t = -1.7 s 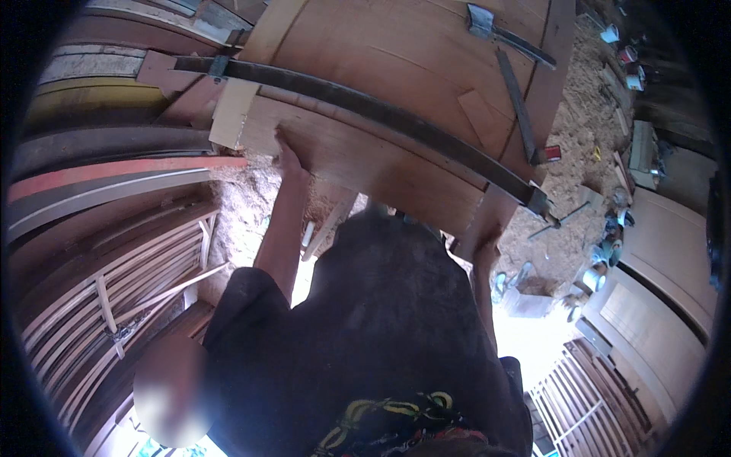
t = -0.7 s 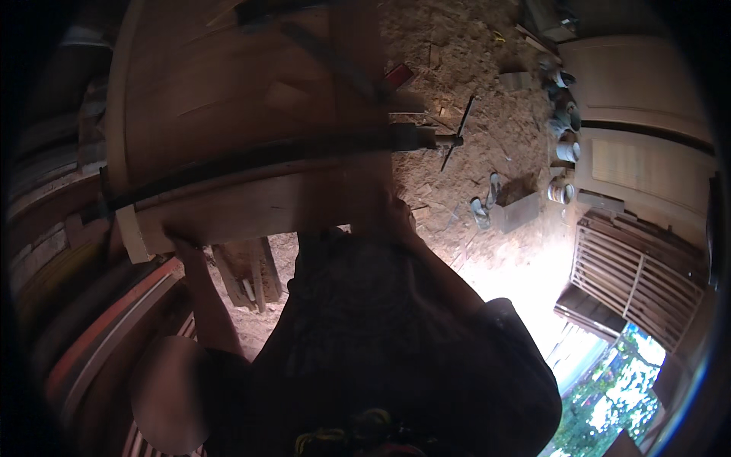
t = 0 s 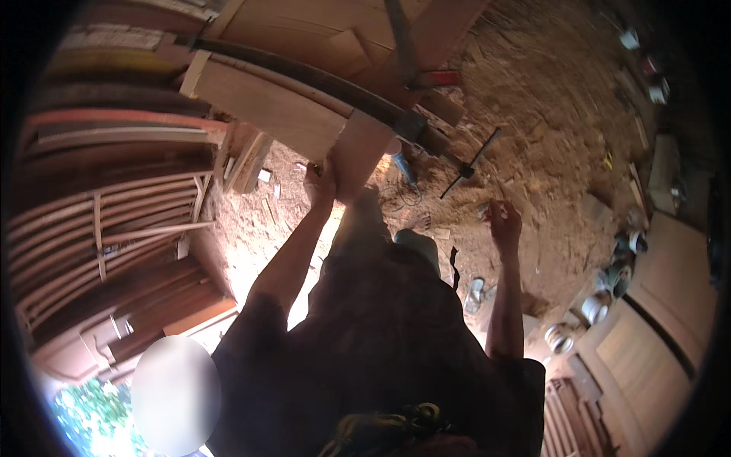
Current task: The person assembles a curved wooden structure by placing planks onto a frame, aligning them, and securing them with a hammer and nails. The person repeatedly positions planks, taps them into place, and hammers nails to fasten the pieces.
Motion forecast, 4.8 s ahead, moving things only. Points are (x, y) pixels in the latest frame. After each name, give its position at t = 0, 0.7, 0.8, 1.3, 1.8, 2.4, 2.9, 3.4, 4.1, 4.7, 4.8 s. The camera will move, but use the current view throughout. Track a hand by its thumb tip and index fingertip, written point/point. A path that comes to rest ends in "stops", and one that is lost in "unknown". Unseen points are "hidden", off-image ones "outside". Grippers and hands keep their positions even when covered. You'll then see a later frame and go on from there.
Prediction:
black hatchet: outside outside outside outside outside outside outside outside (544, 49) (589, 85) (598, 93)
metal try square: (405, 51) (405, 51) (405, 51) (405, 51) (405, 51) (405, 51) (405, 51) (405, 51) (402, 40) (320, 43) (338, 36)
long steel bar clamp: (337, 89) (357, 94) (365, 99) (348, 112) (334, 110) (330, 98) (323, 89) (298, 14) stops
left hand: (334, 155)/(323, 166) (458, 205)/(459, 191) (473, 200)/(475, 191) (459, 218)/(461, 219) (452, 191)/(446, 199) (463, 187)/(454, 191) (475, 189)/(454, 193) (459, 185)/(444, 195) (436, 104)/(417, 86) outside/(346, 4) outside/(342, 9)
right hand: (490, 201)/(489, 203) (484, 116)/(490, 116) (483, 120)/(490, 119) (467, 110)/(469, 111) (484, 131)/(484, 130) (518, 132)/(517, 137) (490, 69)/(493, 75) (433, 13)/outside (545, 83)/(546, 80) (583, 117)/(586, 122) (583, 113)/(586, 118)

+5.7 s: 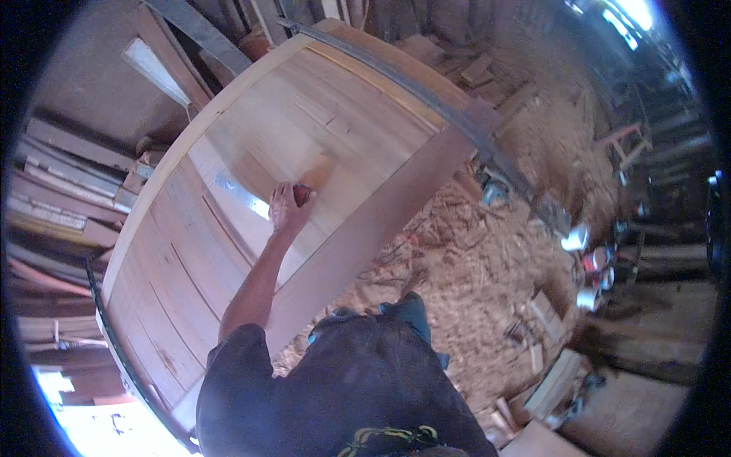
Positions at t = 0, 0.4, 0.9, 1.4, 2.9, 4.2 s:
black hatchet: (465, 355) (506, 307) (552, 257) (555, 229) (440, 147) (408, 158)
metal try square: (251, 200) (245, 214) (247, 225) (307, 181) (262, 233) (273, 228)
left hand: (310, 196)/(293, 189) (303, 197)/(280, 199) (301, 207)/(275, 209) (364, 186)/(340, 184) (320, 200)/(292, 184) (286, 226)/(274, 234)
right hand: (440, 354)/(439, 361) (494, 313)/(494, 320) (541, 261)/(536, 268) (543, 234)/(542, 241) (449, 163)/(453, 166) (571, 231)/(568, 232)

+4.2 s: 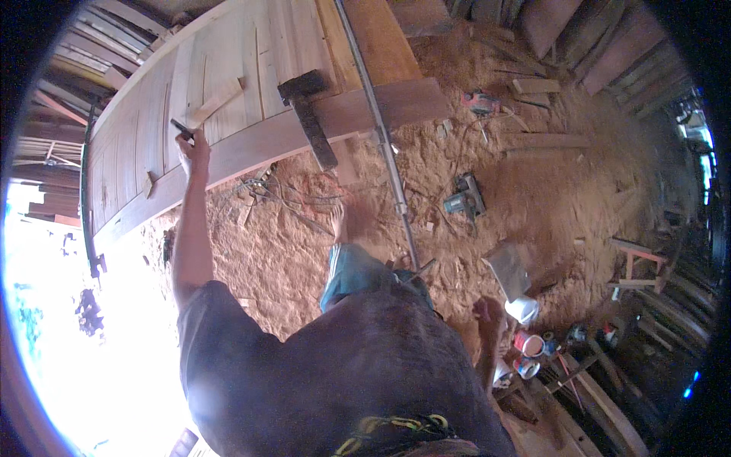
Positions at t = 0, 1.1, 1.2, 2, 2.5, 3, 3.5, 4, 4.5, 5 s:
metal try square: (183, 129) (354, 98) (353, 98) (351, 95) outside outside outside outside outside outside
left hand: (195, 131)/(188, 134) (345, 107)/(346, 111) (347, 105)/(347, 109) (351, 126)/(349, 127) outside/(306, 1) outside outside outside outside outside
right hand: (479, 297)/(478, 295) (478, 209)/(478, 209) (476, 209)/(475, 208) (457, 111)/(456, 114) (377, 55)/(380, 26) (373, 48)/(379, 26) (373, 52)/(379, 28) (366, 52)/(371, 31) (367, 55)/(373, 32) (375, 60)/(377, 35)

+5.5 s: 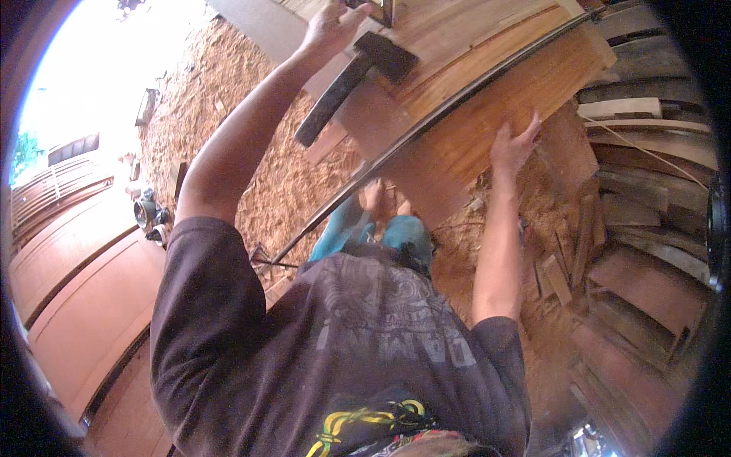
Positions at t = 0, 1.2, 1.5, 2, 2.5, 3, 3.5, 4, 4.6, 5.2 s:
black hatchet: (352, 78) (352, 78) (352, 78) (352, 78) (352, 78) (352, 78) (352, 78) (374, 71) (359, 94) (490, 315)
metal try square: (383, 11) (360, 17) stops
long steel bar clamp with holes: (417, 131) (383, 171) (378, 171) (358, 168) (412, 142) (412, 154) (416, 152) (499, 72) stops
left hand: (369, 12)/outside (282, 261)/(278, 268) (282, 271)/(270, 265) (298, 295)/(284, 289) (287, 253)/(300, 247) (303, 252)/(314, 248) (303, 249)/(303, 237) (361, 109)/(347, 88) (328, 165)/(326, 147) (451, 101)/(459, 85)
right hand: (506, 112)/(537, 108) (289, 232)/(292, 226) (295, 235)/(300, 220) (272, 211)/(264, 213) (312, 237)/(314, 231) (316, 239)/(323, 238) (327, 243)/(332, 242) (327, 248)/(337, 245) (418, 276)/(422, 266) (509, 296)/(498, 299)

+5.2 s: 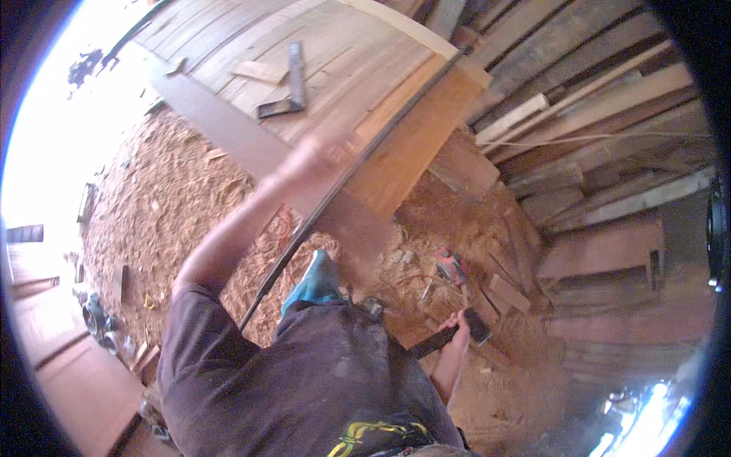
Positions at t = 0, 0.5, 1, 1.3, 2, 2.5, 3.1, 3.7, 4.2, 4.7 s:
black hatchet: (455, 332) (462, 313) (471, 290) (472, 205) (494, 171) (511, 163) (504, 143) (488, 120) (487, 119) (494, 274)
flat rectangular wood block: (259, 72) (253, 80) (360, 108) (456, 165) (472, 151) (447, 107) (443, 110) (442, 106) (444, 107) (453, 133)
left hand: (352, 157)/(355, 143) (250, 94)/(261, 72) (352, 89)/(359, 79) (446, 173)/(443, 164) (468, 148)/(459, 140) (460, 99)/(454, 97) (460, 96)/(465, 95) (453, 94)/(459, 94) (454, 98)/(459, 99) (480, 124)/(471, 118)
right hand: (464, 310)/(455, 317) (410, 362)/(405, 370) (463, 274)/(462, 278) (435, 207)/(443, 198) (460, 160)/(456, 163) (481, 161)/(472, 168) (501, 144)/(491, 143) (493, 145)/(481, 147) (476, 130)/(468, 134) (489, 270)/(485, 280)

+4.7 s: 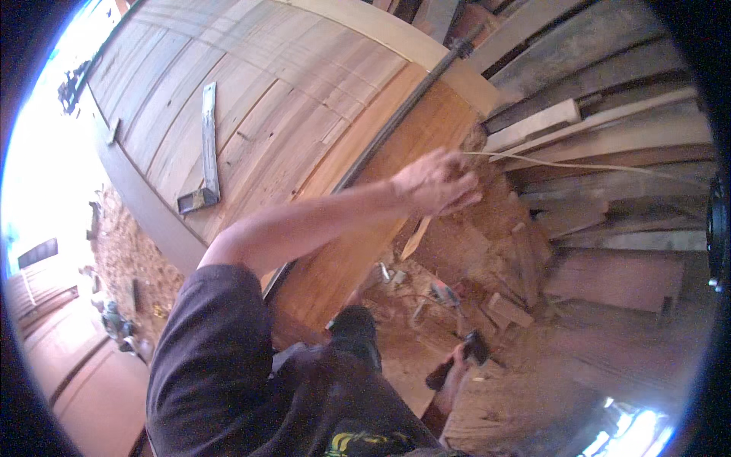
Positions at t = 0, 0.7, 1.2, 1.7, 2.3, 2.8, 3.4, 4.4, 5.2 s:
black hatchet: (463, 355) (427, 366) (419, 374) (378, 348) (390, 371) (447, 413) (413, 351) (444, 312) (502, 290)
flat rectangular wood block: (418, 232) (400, 270) (427, 284) (422, 263) (427, 264) (431, 263) (436, 265) (408, 318) (432, 170)
left hand: (473, 200)/(462, 186) (435, 240)/(429, 228) (400, 298)/(407, 283) (403, 276)/(389, 255) (397, 271)/(381, 255) (402, 266)/(389, 251) (399, 276)/(406, 273) (427, 292)/(418, 279) (466, 157)/(456, 146)
right hand: (462, 346)/(455, 354) (423, 358)/(423, 364) (408, 367)/(408, 374) (366, 345)/(363, 347) (392, 366)/(383, 363) (459, 401)/(451, 403) (401, 339)/(400, 341) (407, 327)/(421, 315) (481, 295)/(481, 296)

